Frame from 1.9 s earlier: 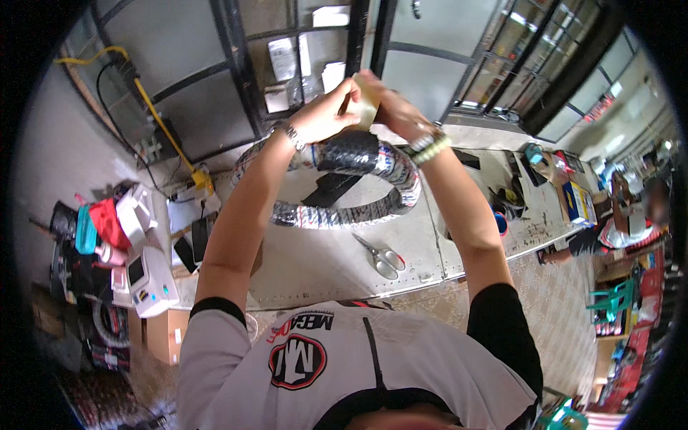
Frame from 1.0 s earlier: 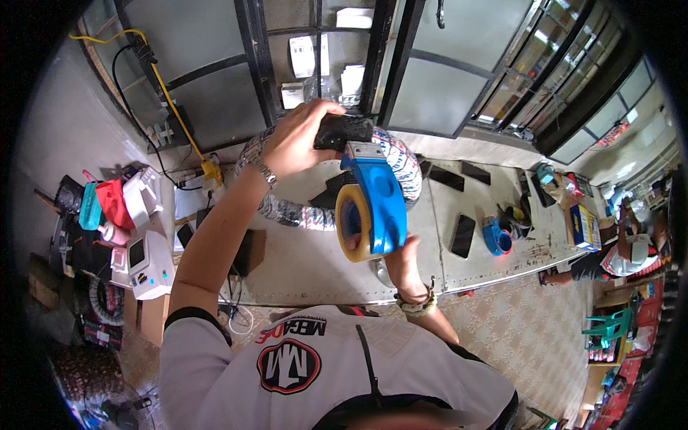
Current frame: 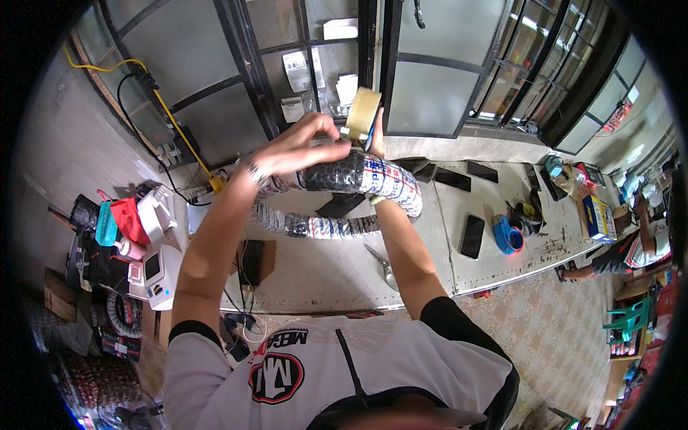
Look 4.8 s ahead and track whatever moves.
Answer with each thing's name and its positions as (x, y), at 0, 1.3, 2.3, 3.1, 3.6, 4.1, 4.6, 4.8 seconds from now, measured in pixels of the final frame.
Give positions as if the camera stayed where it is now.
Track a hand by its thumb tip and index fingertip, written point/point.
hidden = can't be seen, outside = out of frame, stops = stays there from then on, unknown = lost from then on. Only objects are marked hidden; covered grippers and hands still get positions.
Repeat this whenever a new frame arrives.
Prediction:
tire wrapped in printed plastic: (335, 177) (319, 158) (327, 173) (338, 161) (336, 157) (340, 151) (327, 181) (319, 181)
blue tape dispenser with clear tape roll: (362, 116) (339, 114) (338, 111) (319, 68) (319, 81) (342, 214) (332, 194) (323, 190)
left hand: (343, 152)/(334, 128) (306, 171)/(297, 131) (317, 163)/(308, 130) (336, 97)/(308, 52) (310, 175)/(299, 136) (308, 163)/(302, 130) (290, 169)/(281, 136) (276, 166)/(264, 137)
right hand: (378, 121)/(356, 118) (414, 108)/(361, 95) (336, 146)/(331, 131) (367, 63)/(388, 57) (322, 65)/(349, 44) (338, 240)/(352, 219) (317, 198)/(324, 193) (305, 194)/(310, 192)

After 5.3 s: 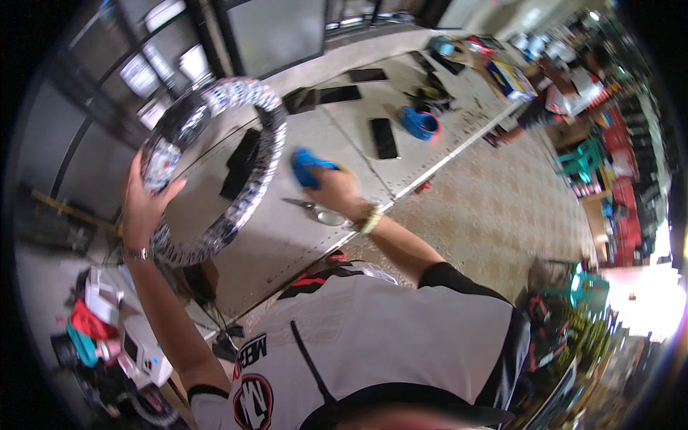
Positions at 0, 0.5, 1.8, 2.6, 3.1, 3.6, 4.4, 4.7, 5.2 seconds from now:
tire wrapped in printed plastic: (210, 167) (199, 167) (246, 281) (307, 310) (346, 330) (364, 307) (344, 282) stops
blue tape dispenser with clear tape roll: (315, 172) (360, 162) stops
left hand: (177, 177)/(142, 139) (166, 130)/(153, 99) (179, 335)/(189, 321) (320, 374)/(295, 364) (340, 365)/(327, 352) (371, 363)/(352, 343) (364, 293)/(344, 294) (367, 295)/(342, 296) (159, 108)/(152, 101)
right hand: (305, 191)/(312, 172) (339, 175)/(358, 153) (309, 233)/(308, 228) (337, 218)/(302, 239) (358, 346)/(340, 328) (378, 325)/(368, 317) (377, 138)/(407, 128) (377, 146)/(402, 135) (386, 155)/(397, 144)

